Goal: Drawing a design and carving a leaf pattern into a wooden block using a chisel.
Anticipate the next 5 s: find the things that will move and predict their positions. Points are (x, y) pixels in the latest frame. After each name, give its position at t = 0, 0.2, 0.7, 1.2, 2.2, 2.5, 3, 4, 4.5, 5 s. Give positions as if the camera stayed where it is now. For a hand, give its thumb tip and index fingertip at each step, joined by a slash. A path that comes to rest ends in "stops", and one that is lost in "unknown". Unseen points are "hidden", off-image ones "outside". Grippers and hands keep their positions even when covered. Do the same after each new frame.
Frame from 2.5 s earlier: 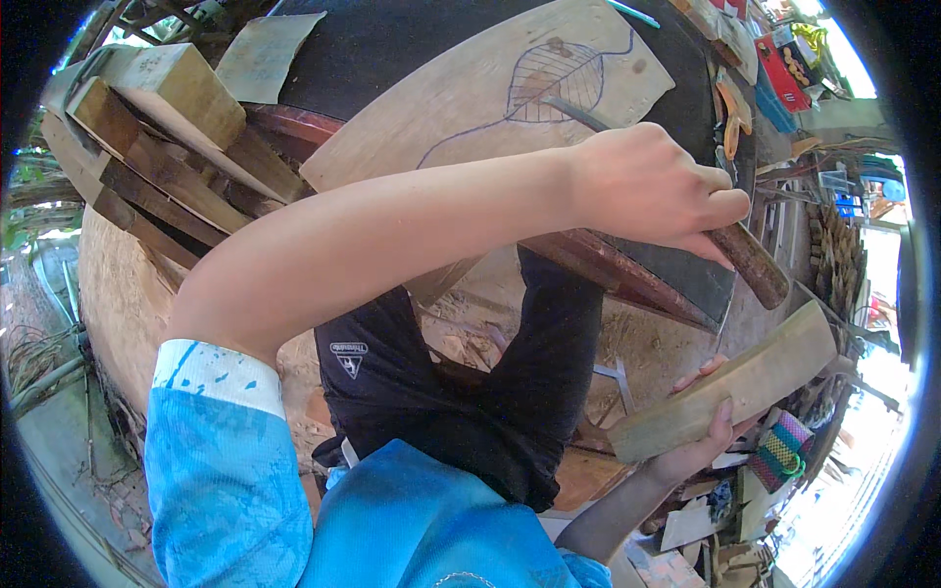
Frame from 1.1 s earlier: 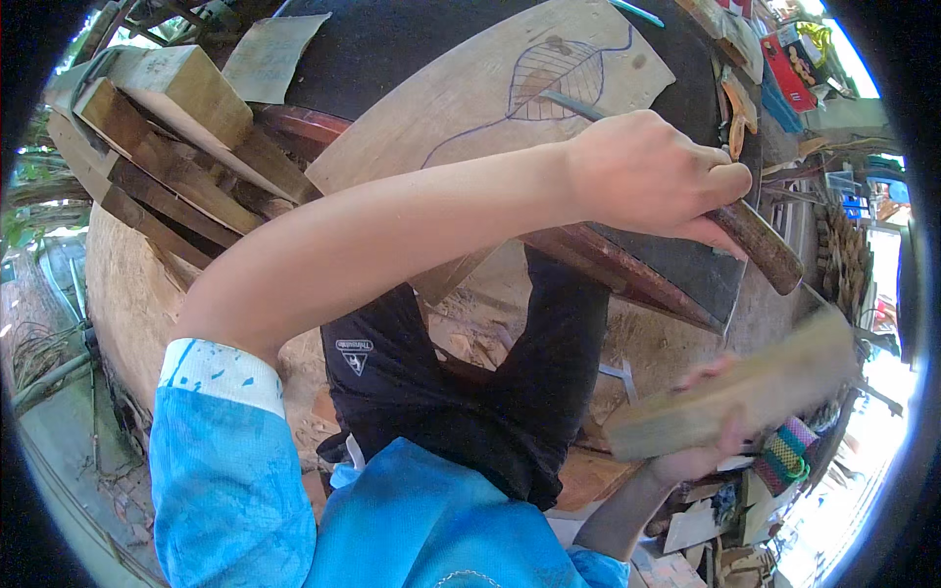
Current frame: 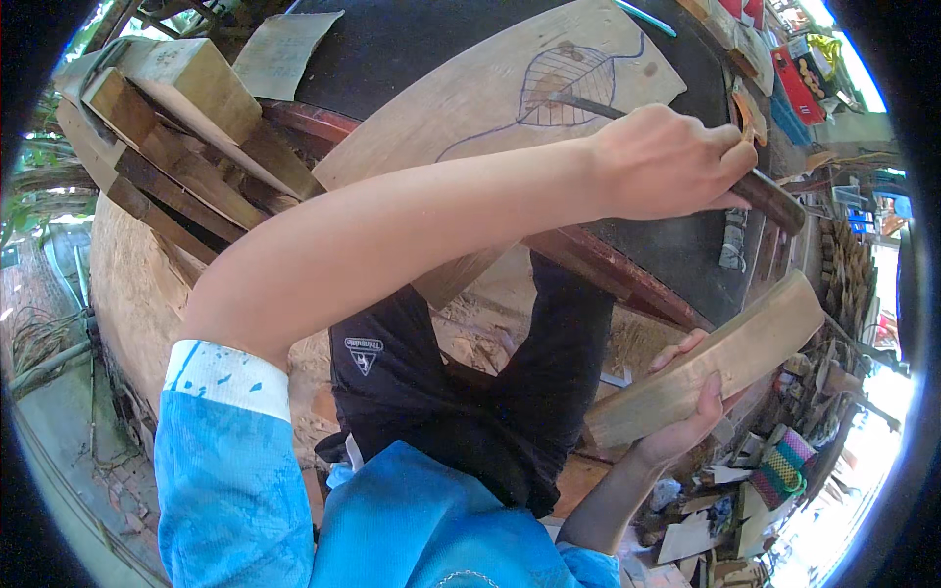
wooden-handled chisel: (703, 162) (699, 139) (701, 119) (701, 109) (697, 104) (693, 97) (693, 90) (710, 170) (674, 371) (610, 350)
wooden block mallet: (715, 367) (714, 366) (768, 336) (802, 283) (841, 296) (833, 253) (837, 267) (774, 318) (754, 239) (660, 214)
left hand: (738, 214)/(731, 155) (735, 182)/(726, 130) (752, 161)/(717, 111) (757, 152)/(718, 104) (749, 144)/(711, 97) (748, 132)/(708, 91) (751, 132)/(706, 82) (738, 231)/(719, 167) (662, 430)/(698, 387) (621, 405)/(648, 363)
right hand: (719, 377)/(740, 333) (715, 374)/(746, 333) (766, 347)/(793, 304) (827, 302)/(793, 273) (846, 290)/(812, 252) (848, 248)/(815, 217) (852, 256)/(822, 220) (791, 317)/(758, 294) (767, 253)/(729, 204) (676, 224)/(685, 178)

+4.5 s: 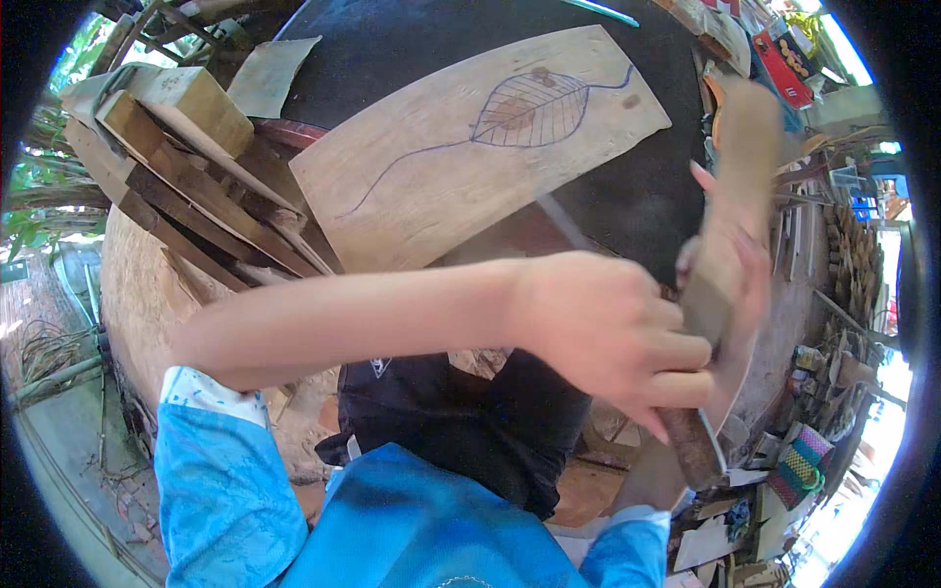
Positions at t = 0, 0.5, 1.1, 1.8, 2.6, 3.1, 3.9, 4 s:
wooden-handled chisel: (654, 353) (583, 333) (670, 230) (656, 202) (671, 178) (676, 172) (672, 155) (674, 156)
wooden block mallet: (732, 213) (627, 196) (699, 195) (719, 197) (802, 463) (780, 448) (757, 376) (775, 393)
plywood board with leaf drawing: (468, 144) (469, 117) (454, 106) stops
left hand: (648, 417)/(680, 368) (600, 391)/(622, 344) (674, 277)/(702, 249) (671, 271)/(664, 199) (699, 249)/(671, 170) (695, 244)/(668, 162) (695, 216)/(671, 150) (696, 215)/(670, 151)
right hand: (745, 223)/(704, 183) (641, 202)/(651, 159) (736, 258)/(721, 223) (753, 275)/(732, 241) (796, 492)/(807, 403) (761, 480)/(774, 400) (725, 439)/(714, 357) (763, 419)/(748, 354)

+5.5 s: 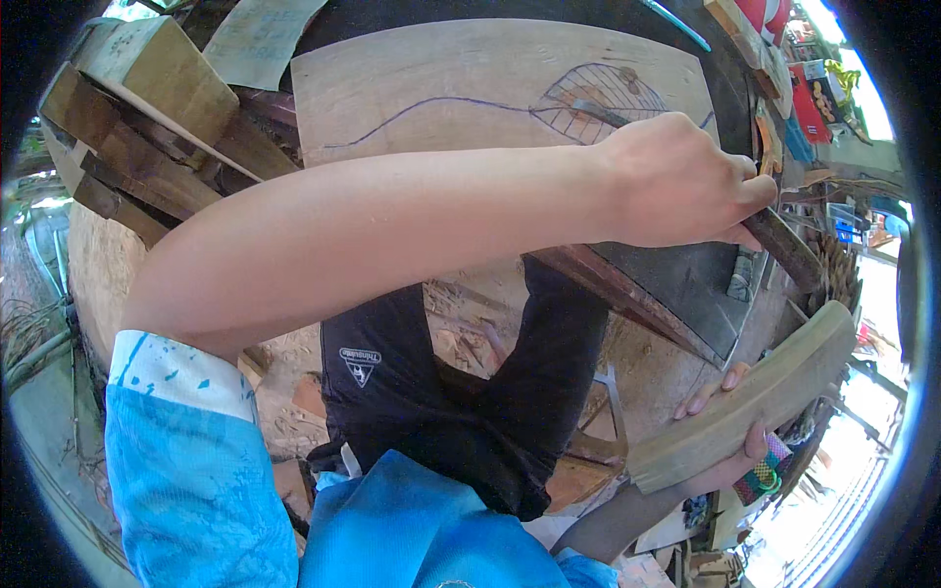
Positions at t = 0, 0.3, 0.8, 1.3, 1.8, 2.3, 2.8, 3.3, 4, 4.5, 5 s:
wooden-handled chisel: (726, 188) (732, 185) (728, 192) (746, 191) (743, 185) (732, 169) (729, 154) (713, 148) (716, 170) (715, 137) (722, 138)
wooden block mallet: (753, 404) (791, 424) (800, 430) (803, 439) (768, 388) (786, 386) (797, 380) (759, 366) (740, 360) (813, 382) (777, 334)
left hand: (741, 254)/(745, 191) (750, 249)/(741, 183) (746, 256)/(743, 188) (761, 265)/(764, 186) (759, 255)/(740, 181) (755, 234)/(731, 164) (759, 217)/(733, 148) (743, 205)/(719, 147) (738, 224)/(734, 171) (754, 186)/(731, 129) (755, 187)/(729, 131)
right hand: (766, 427)/(743, 369) (799, 441)/(795, 378) (814, 449)/(805, 401) (803, 456)/(807, 395) (808, 412)/(780, 372) (813, 388)/(791, 338) (809, 366)/(778, 318) (783, 368)/(751, 336) (760, 367)/(734, 320) (828, 364)/(807, 323) (798, 372)/(772, 331)

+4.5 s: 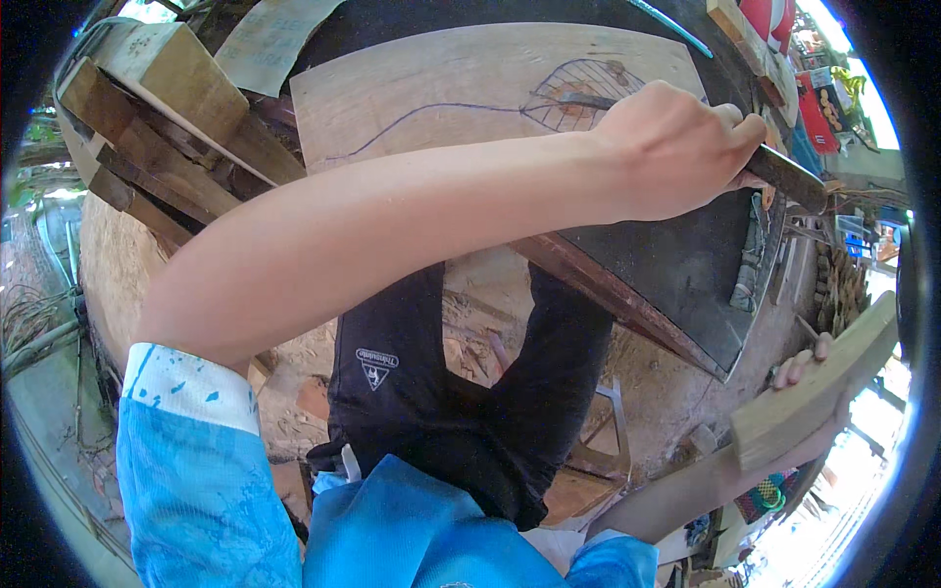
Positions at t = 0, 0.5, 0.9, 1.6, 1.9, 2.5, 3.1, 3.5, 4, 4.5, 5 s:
wooden-handled chisel: (718, 144) (724, 144) (725, 141) (711, 129) (726, 177) (722, 172) (716, 184) (714, 184) (713, 181) (752, 171) (749, 169)
wooden block mallet: (818, 391) (782, 344) (790, 350) (799, 367) (784, 374) (767, 366) (759, 362) (759, 359) (752, 356) (817, 401) (827, 442)
left hand: (756, 191)/(733, 135) (757, 193)/(730, 137) (757, 189)/(728, 135) (752, 178)/(711, 123) (745, 232)/(735, 171) (746, 235)/(729, 169) (741, 250)/(732, 184) (736, 250)/(738, 187) (737, 249)/(733, 183) (781, 244)/(756, 157) (775, 242)/(750, 159)
right hand: (833, 373)/(812, 332) (803, 381)/(777, 340) (784, 391)/(765, 334) (802, 370)/(777, 327) (810, 383)/(786, 327) (789, 379)/(765, 323) (781, 376)/(761, 321) (780, 372)/(759, 317) (772, 368)/(746, 317) (829, 402)/(803, 351) (810, 466)/(814, 387)

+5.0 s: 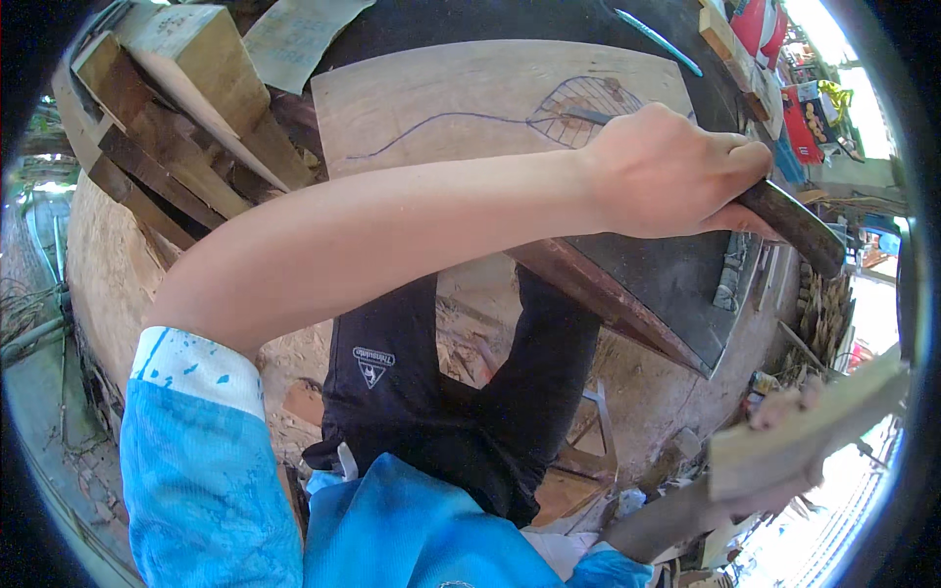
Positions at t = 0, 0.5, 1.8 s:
wooden-handled chisel: (732, 179) (708, 168) (702, 170)
wooden block mallet: (812, 429) (759, 352) (788, 385)
left hand: (755, 245)/(733, 170) (742, 225)/(712, 164) (732, 228)/(711, 170)
right hand: (797, 452)/(796, 379) (779, 394)/(745, 355) (800, 402)/(782, 345)

